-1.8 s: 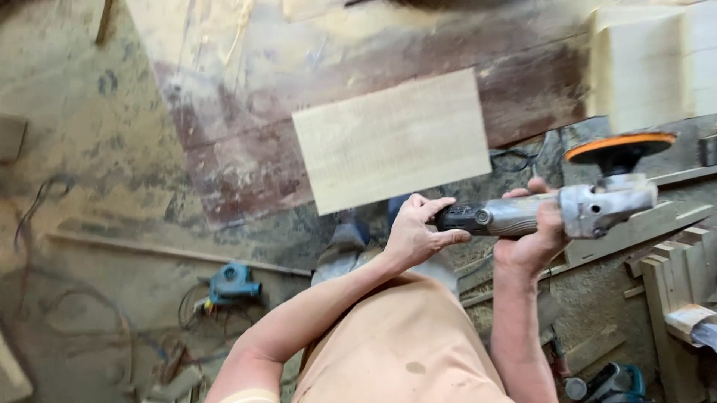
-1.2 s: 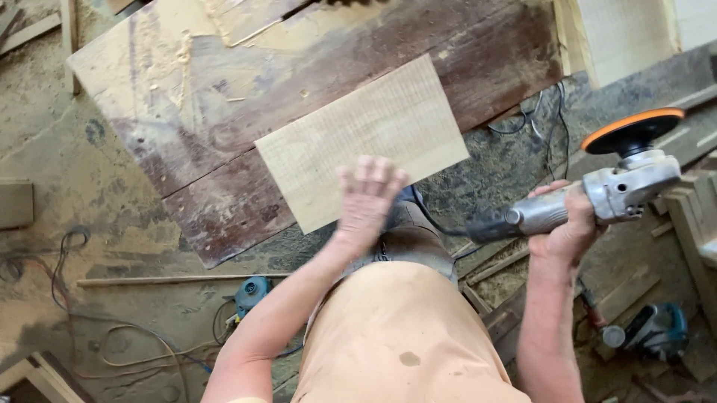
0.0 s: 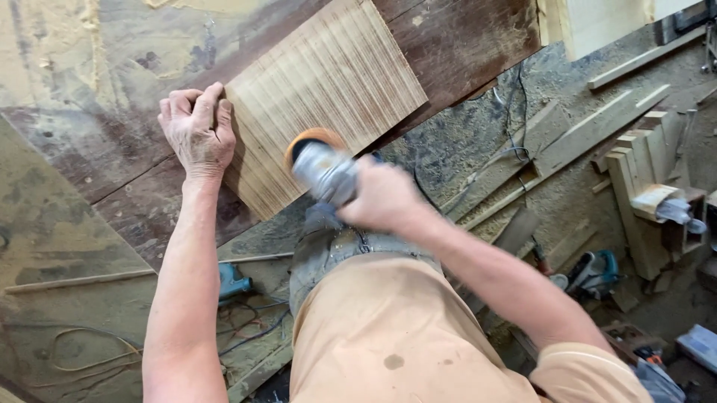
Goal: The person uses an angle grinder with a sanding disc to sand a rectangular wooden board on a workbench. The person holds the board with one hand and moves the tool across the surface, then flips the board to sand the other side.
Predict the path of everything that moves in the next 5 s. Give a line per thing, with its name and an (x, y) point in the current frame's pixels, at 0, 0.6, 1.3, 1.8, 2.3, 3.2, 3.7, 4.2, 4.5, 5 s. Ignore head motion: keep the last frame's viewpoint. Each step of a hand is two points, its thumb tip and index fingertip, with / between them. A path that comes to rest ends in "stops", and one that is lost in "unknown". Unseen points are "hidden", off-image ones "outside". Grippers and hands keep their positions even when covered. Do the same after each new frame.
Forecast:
angle grinder with sanding disc: (327, 176) (405, 111) (289, 203) (344, 136) (426, 54) (349, 112) (314, 168) (299, 201) (307, 206) (412, 121)
rectangular light wooden board: (314, 103) (315, 107) (318, 108) (306, 118) (312, 106) (293, 111) (307, 112) (320, 113) (318, 115) (314, 118)
left hand: (226, 101)/(221, 88) (222, 97)/(217, 85) (198, 99)/(196, 89) (194, 98)/(196, 91) (196, 95)/(198, 87) (179, 101)/(188, 88) unknown
right hand: (340, 213)/(362, 189) (400, 148)/(411, 137) (299, 233)/(321, 202) (347, 176)/(358, 149) (414, 90)/(419, 83) (350, 149)/(366, 136) (322, 203)/(340, 171) (310, 232)/(330, 200) (316, 234)/(340, 202) (400, 160)/(412, 137)

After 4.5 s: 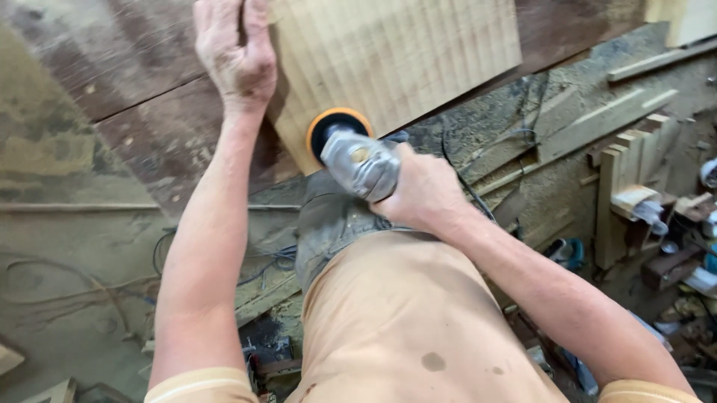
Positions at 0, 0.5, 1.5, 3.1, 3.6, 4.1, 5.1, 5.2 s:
angle grinder with sanding disc: (363, 165) (509, 84) (517, 78) (435, 123) (398, 140) (335, 175) outside outside
rectangular light wooden board: (392, 56) (390, 54) (388, 58) hidden hidden (400, 65) (393, 37) (394, 34)
right hand: (372, 199)/(400, 166) (487, 128)/(499, 103) (494, 119)/(502, 110) (425, 160)/(456, 136) (399, 179)/(429, 148) (351, 202)/(375, 170) (510, 30)/(519, 24) (514, 1)/outside

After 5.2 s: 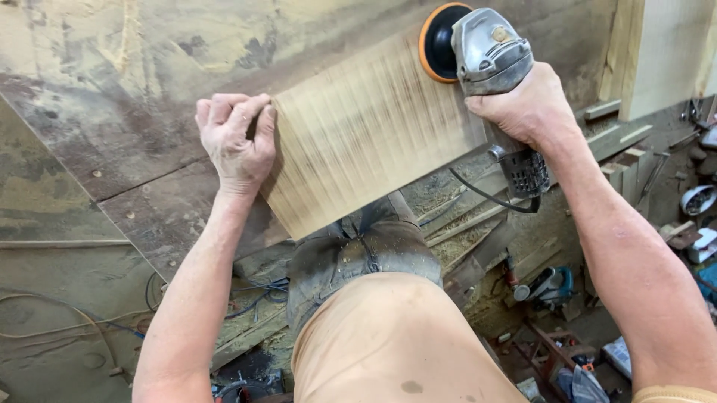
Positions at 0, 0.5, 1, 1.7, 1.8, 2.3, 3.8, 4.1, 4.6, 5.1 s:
angle grinder with sanding disc: (493, 59) (369, 79) (431, 55) (485, 76) (465, 85) (355, 141) (458, 114) (391, 152) (444, 139) (513, 112)
rectangular light wooden board: (372, 129) (353, 127) (352, 125) (363, 119) (361, 120) (358, 126) (355, 134) (353, 139) (363, 138) (373, 135)
left hand: (271, 104)/(266, 98) (231, 110)/(223, 84) (244, 105)/(240, 86) (246, 107)/(249, 88) (243, 110)/(249, 87) (226, 123)/(240, 91) (248, 121)/(244, 92) (246, 123)/(246, 93) (264, 119)/(252, 88) (265, 117)/(254, 89)
right hand: (475, 103)/(482, 98) (363, 132)/(384, 104) (420, 112)/(433, 84) (465, 121)/(471, 109) (449, 131)/(457, 111) (361, 182)/(379, 153) (444, 161)/(450, 137) (388, 199)/(401, 162) (433, 187)/(444, 161) (493, 149)/(496, 142)

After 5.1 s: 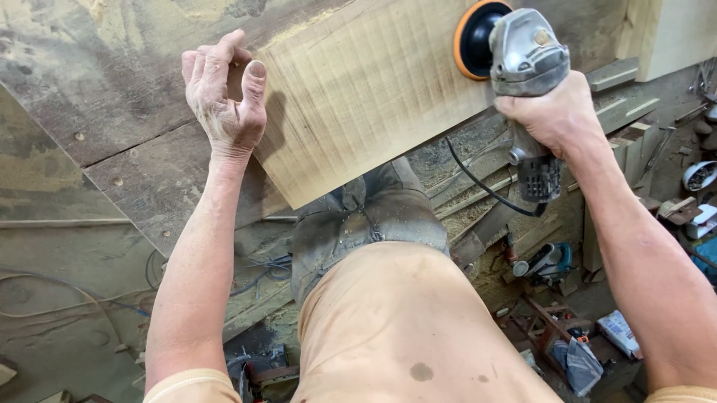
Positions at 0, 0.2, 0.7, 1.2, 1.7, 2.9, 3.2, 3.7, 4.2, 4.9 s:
angle grinder with sanding disc: (528, 63) (512, 80) (429, 122) (434, 135) (531, 85) (487, 138) (532, 114) (475, 130) (377, 173) (491, 70)
rectangular light wooden board: (375, 87) (370, 91) (361, 98) (368, 100) (375, 99) (375, 104) (375, 104) (373, 108) (372, 107) (364, 98)
left hand: (257, 65)/(243, 35) (259, 66)/(244, 34) (252, 69)/(243, 38) (256, 66)/(243, 39) (261, 64)/(248, 38) (270, 66)/(252, 43) (270, 64)/(253, 44) (264, 67)/(254, 67) (253, 68)/(247, 35) (244, 74)/(225, 44)
right hand: (503, 105)/(508, 98) (488, 122)/(495, 108) (422, 171)/(433, 136) (428, 181)/(442, 151) (504, 123)/(512, 116) (470, 182)/(480, 160) (507, 152)/(514, 137) (460, 173)/(468, 148) (382, 210)/(406, 178) (474, 123)/(482, 98)

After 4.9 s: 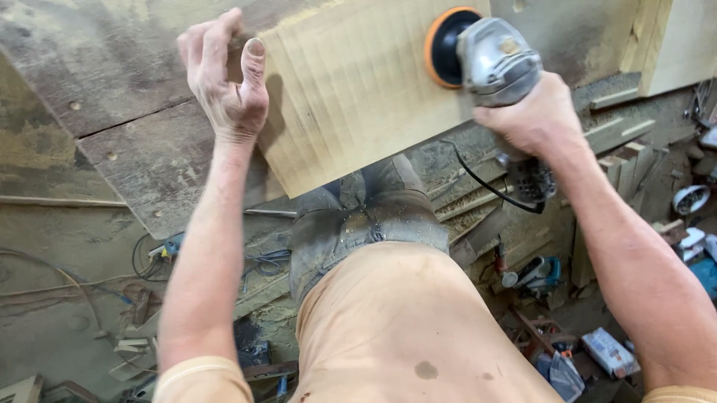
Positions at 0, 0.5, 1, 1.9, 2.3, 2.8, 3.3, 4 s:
angle grinder with sanding disc: (500, 67) (422, 33) (245, 76) outside outside (268, 48) (376, 51) (323, 88)
rectangular light wooden board: (372, 84) (354, 89) (359, 86) (363, 84) (358, 87) (345, 100) (350, 94) (345, 90)
left hand: (252, 47)/(235, 15) (312, 192)/(276, 170) (308, 190)/(276, 171) (308, 187)/(280, 169) (303, 188)/(280, 170) (293, 193)/(279, 171) (293, 188)/(279, 172) (293, 190)/(275, 179)
right hand: (479, 120)/(488, 96) (412, 90)/(421, 74) (261, 128)/(284, 105) (444, 60)/(466, 43) (411, 58)/(433, 39) (280, 107)/(298, 75) (369, 112)/(393, 80) (327, 145)/(348, 108)

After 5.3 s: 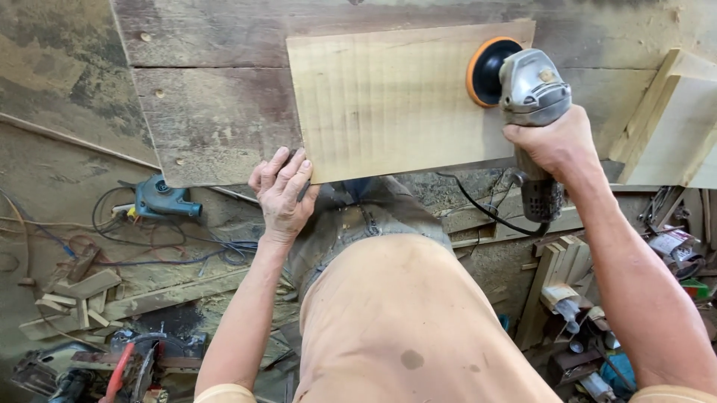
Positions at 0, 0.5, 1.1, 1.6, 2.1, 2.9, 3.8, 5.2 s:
angle grinder with sanding disc: (534, 95) (478, 93) (363, 98) (373, 98) (510, 66) (541, 53) (313, 59) (491, 112)
rectangular light wooden board: (411, 103) (401, 99) (395, 90) (404, 92) (404, 101) (404, 103) (398, 93) (400, 100)
left hand: (318, 176)/(311, 165) (312, 178)/(308, 165) (301, 180)/(304, 163) (308, 179)/(303, 163) (313, 174)/(311, 160) (310, 174)/(309, 157) (296, 172)/(302, 157) (307, 173)/(307, 158)
right hand: (508, 135)/(514, 126) (456, 130)/(466, 129) (340, 142)/(367, 122) (350, 138)/(380, 120) (483, 111)/(492, 95) (509, 91)/(518, 81) (312, 108)/(329, 98) (464, 149)/(473, 137)

